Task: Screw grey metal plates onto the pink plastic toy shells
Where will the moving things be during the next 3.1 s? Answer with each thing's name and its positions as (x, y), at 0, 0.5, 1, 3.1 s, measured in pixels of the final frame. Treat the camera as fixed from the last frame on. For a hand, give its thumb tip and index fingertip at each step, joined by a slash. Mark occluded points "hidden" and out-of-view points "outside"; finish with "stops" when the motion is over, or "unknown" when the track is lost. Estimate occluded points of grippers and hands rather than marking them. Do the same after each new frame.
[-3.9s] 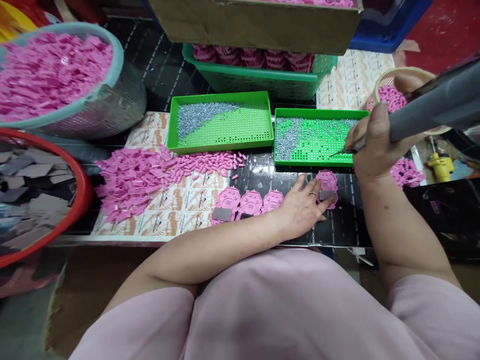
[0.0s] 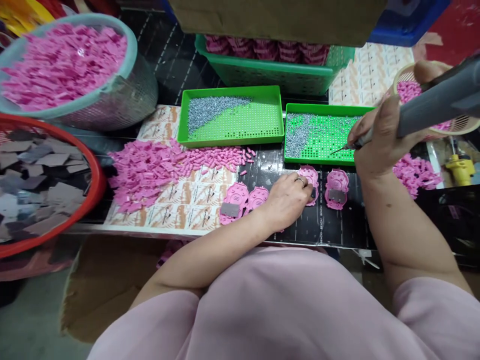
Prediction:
grey electric screwdriver: (427, 108) (417, 126) (406, 145) (399, 187)

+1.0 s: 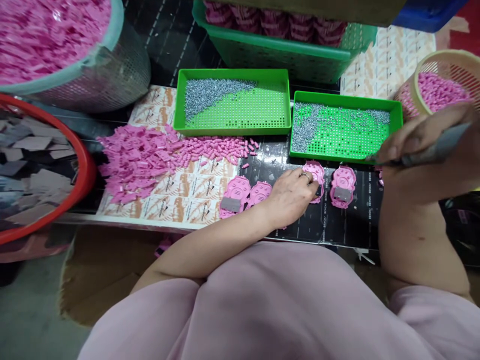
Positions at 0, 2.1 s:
grey electric screwdriver: (439, 147) (435, 197)
right hand: outside/(406, 154) (404, 183)/(374, 204)

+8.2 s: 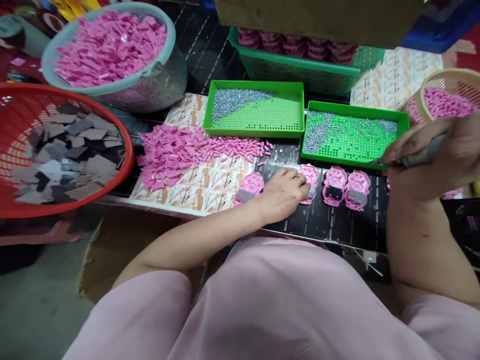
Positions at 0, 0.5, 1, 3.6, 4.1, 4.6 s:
grey electric screwdriver: hidden (414, 100) hidden (395, 172) (403, 170) (408, 91)

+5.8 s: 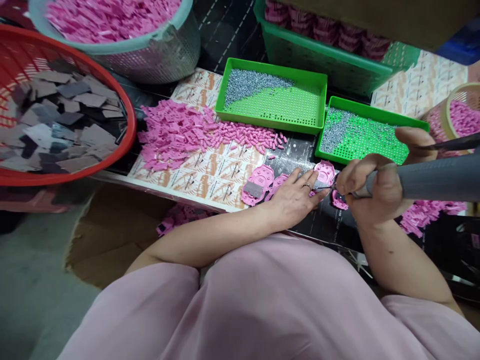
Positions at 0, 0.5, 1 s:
grey electric screwdriver: (424, 180) (416, 184) (471, 110)
right hand: (376, 172)/(360, 183) (355, 182)/(354, 166) (435, 86)/(422, 94)

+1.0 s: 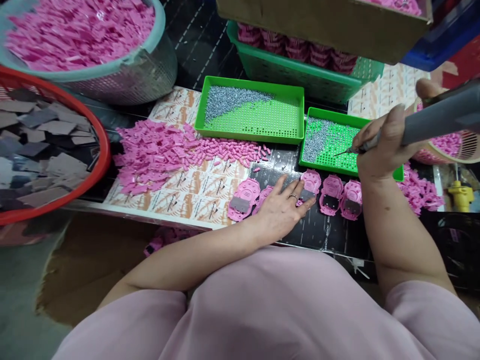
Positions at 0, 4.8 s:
pink toy shell with grey plate: (308, 188) (317, 195)
pink toy shell with dark plate: (264, 199) (292, 189)
left hand: (302, 211)/(314, 198) (292, 201)/(288, 195)

